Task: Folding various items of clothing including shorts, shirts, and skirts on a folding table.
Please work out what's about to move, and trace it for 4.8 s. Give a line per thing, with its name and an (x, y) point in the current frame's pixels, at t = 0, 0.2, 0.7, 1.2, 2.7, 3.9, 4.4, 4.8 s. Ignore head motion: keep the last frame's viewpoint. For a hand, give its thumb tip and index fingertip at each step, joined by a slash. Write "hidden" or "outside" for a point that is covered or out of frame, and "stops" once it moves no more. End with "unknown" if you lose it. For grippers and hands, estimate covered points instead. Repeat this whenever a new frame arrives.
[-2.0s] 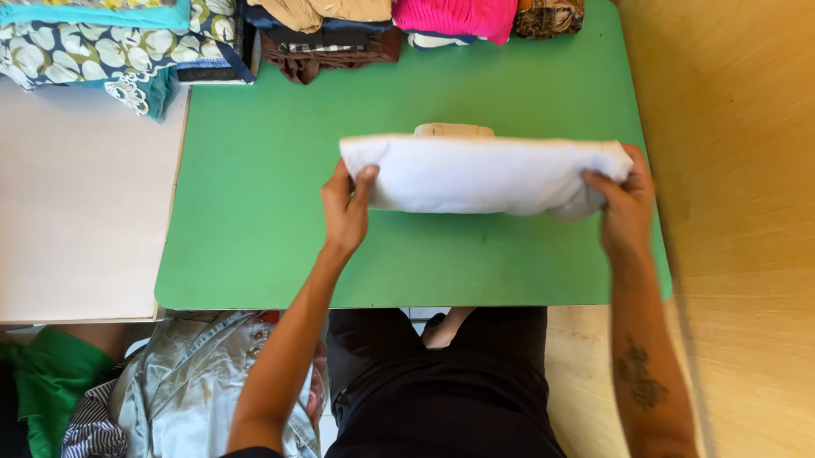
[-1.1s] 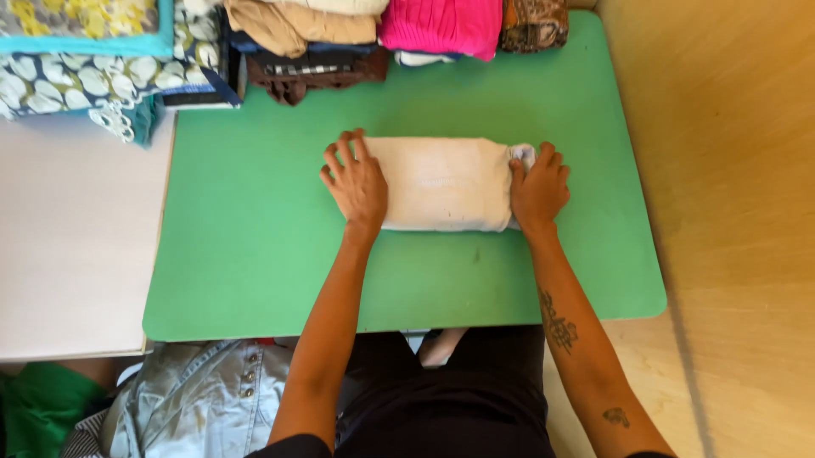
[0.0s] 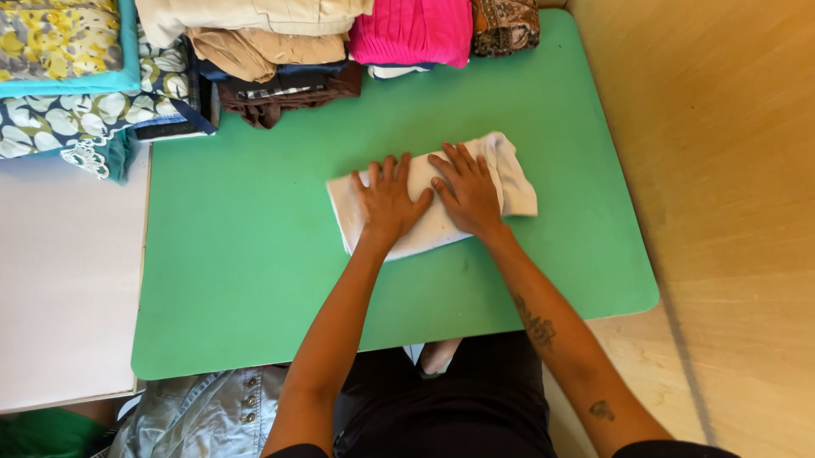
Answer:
white folded shorts: (432, 195) (434, 218) (440, 236) (442, 219) (371, 227) outside outside outside
left hand: (427, 190)/(407, 162) (436, 209)/(402, 182) (448, 211)/(443, 180) (447, 174)/(462, 134) (326, 219)/(328, 226) outside outside outside
right hand: (434, 178)/(433, 156) (457, 173)/(474, 158) (459, 190)/(483, 147) (473, 181)/(485, 178) (412, 207)/(418, 194) outside outside outside

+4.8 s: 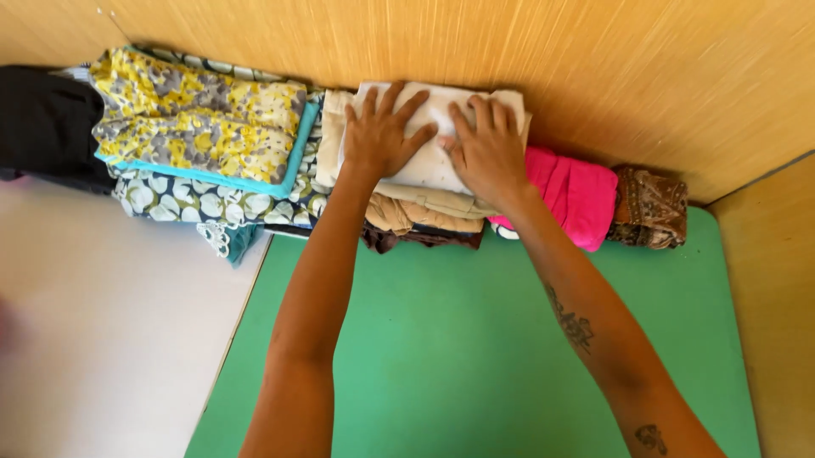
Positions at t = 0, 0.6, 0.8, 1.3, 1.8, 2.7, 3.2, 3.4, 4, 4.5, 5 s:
white folded shorts: (437, 135) (432, 131) (429, 123) (413, 115) stops
left hand: (435, 121)/(424, 85) (421, 127)/(408, 99) (421, 124)/(408, 100) (383, 280)/(378, 260) outside outside outside outside outside outside outside
right hand: (439, 132)/(451, 95) (430, 143)/(432, 106) (430, 140)/(434, 103) (399, 208)/(404, 186) outside outside outside outside outside outside outside

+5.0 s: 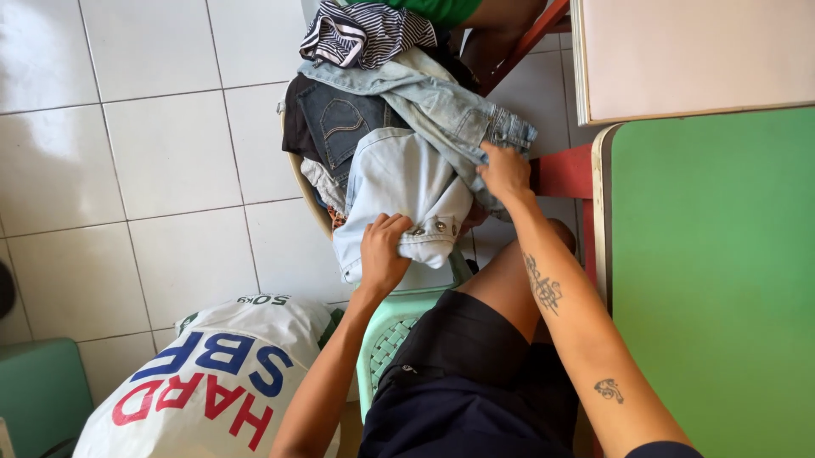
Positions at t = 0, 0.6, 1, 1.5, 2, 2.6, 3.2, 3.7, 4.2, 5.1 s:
light denim buttoned skirt: (401, 201) (382, 287) (415, 281) (665, 341) outside (783, 429) outside outside outside outside
left hand: (401, 251)/(411, 237) (359, 305)/(352, 303) (441, 288)/(436, 291) outside outside (799, 394)/(769, 338) outside outside (685, 429)/(742, 368) (712, 276)/(722, 311)
right hand: (478, 169)/(483, 149) (467, 195)/(485, 156) (487, 230)/(460, 237) (687, 378)/(685, 350) outside outside outside outside outside outside

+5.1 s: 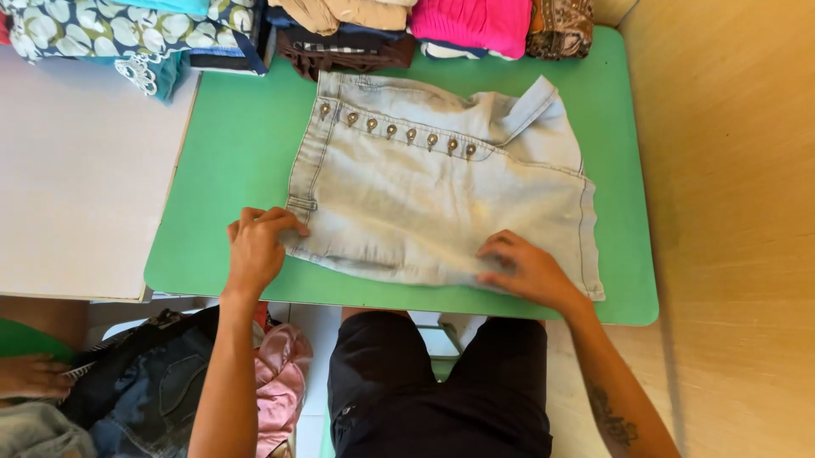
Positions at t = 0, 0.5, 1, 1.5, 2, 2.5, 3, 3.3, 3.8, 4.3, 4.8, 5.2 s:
light denim buttoned skirt: (439, 191) (442, 197) (440, 193) (441, 204) (438, 200) (437, 209) (436, 203) (432, 190) (436, 195) (444, 201) (450, 179) (448, 179)
left hand: (269, 241)/(303, 235) (388, 179)/(396, 170) (381, 100)/(387, 78) (362, 121)/(361, 100) (359, 127)/(359, 105) (356, 121)/(357, 100) (358, 117)/(356, 96) (358, 110)/(361, 91) (384, 166)/(378, 134) (424, 228)/(415, 196) (430, 209)/(426, 174) (383, 218)/(382, 185)
right hand: (485, 276)/(483, 256) (507, 171)/(516, 173) (524, 100)/(535, 108) (560, 100)/(549, 113) (587, 104)/(607, 89) (573, 134)/(587, 126) (605, 92)/(600, 107) (568, 111)/(571, 100) (473, 172)/(491, 142) (463, 214)/(481, 179) (441, 206)/(447, 176) (533, 216)/(547, 188)

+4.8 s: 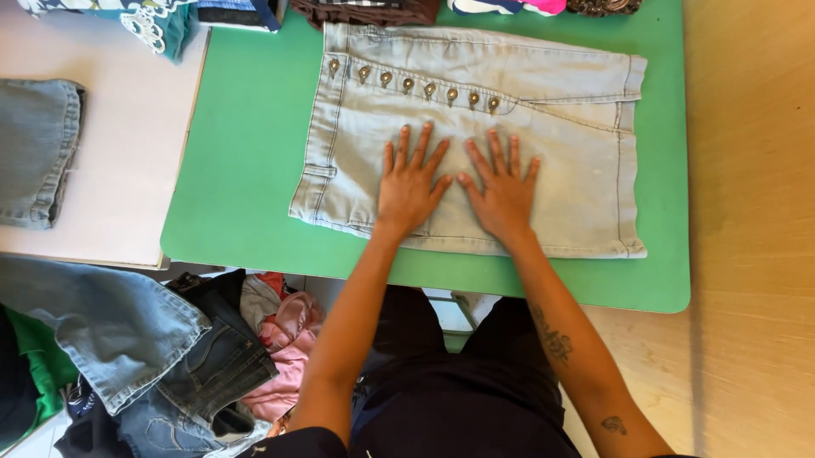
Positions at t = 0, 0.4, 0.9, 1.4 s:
left hand: (449, 178)/(446, 141) (399, 187)/(399, 152) (446, 192)/(448, 159) (398, 199)/(400, 170)
right hand: (461, 176)/(468, 143) (559, 189)/(577, 158) (473, 191)/(477, 158) (550, 201)/(568, 170)

